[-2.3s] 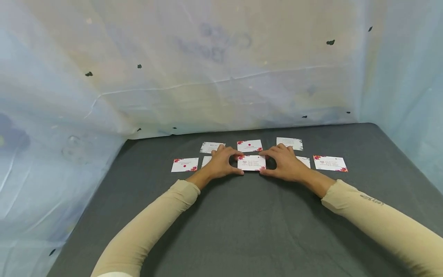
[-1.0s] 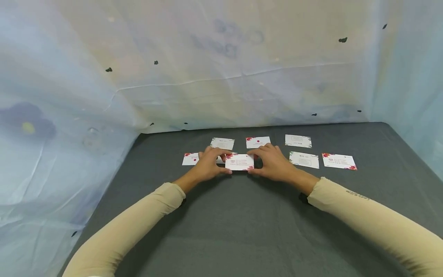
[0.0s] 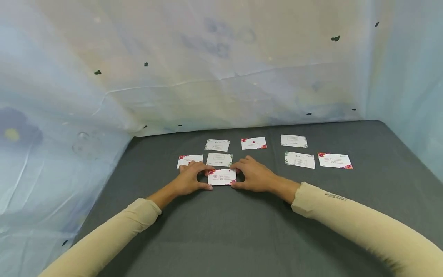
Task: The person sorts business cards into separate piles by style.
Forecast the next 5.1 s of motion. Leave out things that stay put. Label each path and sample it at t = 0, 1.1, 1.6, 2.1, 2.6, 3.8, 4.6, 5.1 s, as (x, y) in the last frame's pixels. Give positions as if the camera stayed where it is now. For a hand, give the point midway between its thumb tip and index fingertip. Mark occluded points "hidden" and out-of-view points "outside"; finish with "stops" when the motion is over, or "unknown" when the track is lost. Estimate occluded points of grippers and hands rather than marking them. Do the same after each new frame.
left hand: (211, 180) (213, 180) (213, 180) (212, 180) (213, 180) (212, 180) (178, 163) (179, 161)
right hand: (228, 178) (230, 179) (230, 179) (230, 179) (230, 179) (229, 179) (209, 168) (202, 161)

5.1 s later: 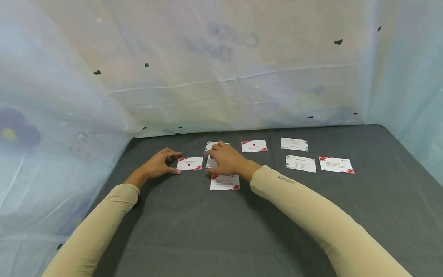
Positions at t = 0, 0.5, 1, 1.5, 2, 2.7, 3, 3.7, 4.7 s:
white business card with red flowers and round logo: (190, 164) (190, 165) (190, 164) (189, 163) (191, 161) (192, 161) (192, 161) (199, 161) (219, 168)
left hand: (178, 163) (178, 164) (178, 164) (178, 164) (180, 162) (181, 163) (181, 163) (187, 164) (207, 170)
right hand: (202, 163) (199, 163) (194, 164) (195, 162) (197, 160) (196, 161) (197, 161) (203, 161) (225, 168)

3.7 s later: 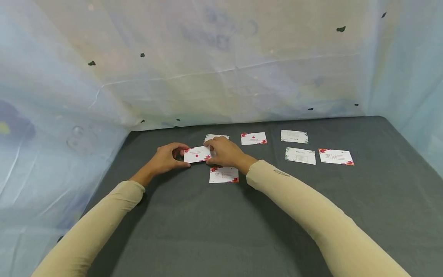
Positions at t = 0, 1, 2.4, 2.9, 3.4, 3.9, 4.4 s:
white business card with red flowers and round logo: (197, 155) (218, 161) (224, 171) (224, 173) stops
left hand: (186, 158) (206, 163) (213, 173) (213, 176) stops
right hand: (202, 155) (224, 162) (230, 173) stops

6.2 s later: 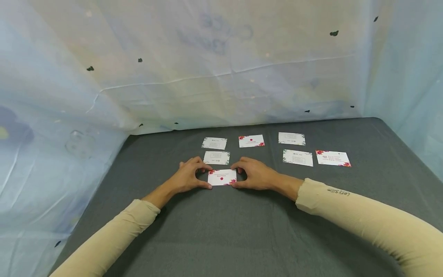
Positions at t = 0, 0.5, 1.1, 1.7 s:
left hand: (209, 180) (209, 180) (209, 180) (217, 161)
right hand: (228, 179) (228, 179) (228, 179) (233, 165)

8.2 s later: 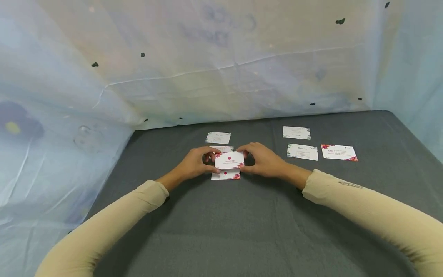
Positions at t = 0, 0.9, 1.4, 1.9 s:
white business card with red flowers and round logo: (229, 160) (225, 168) stops
left hand: (218, 163) (213, 171) stops
right hand: (235, 161) (230, 170) stops

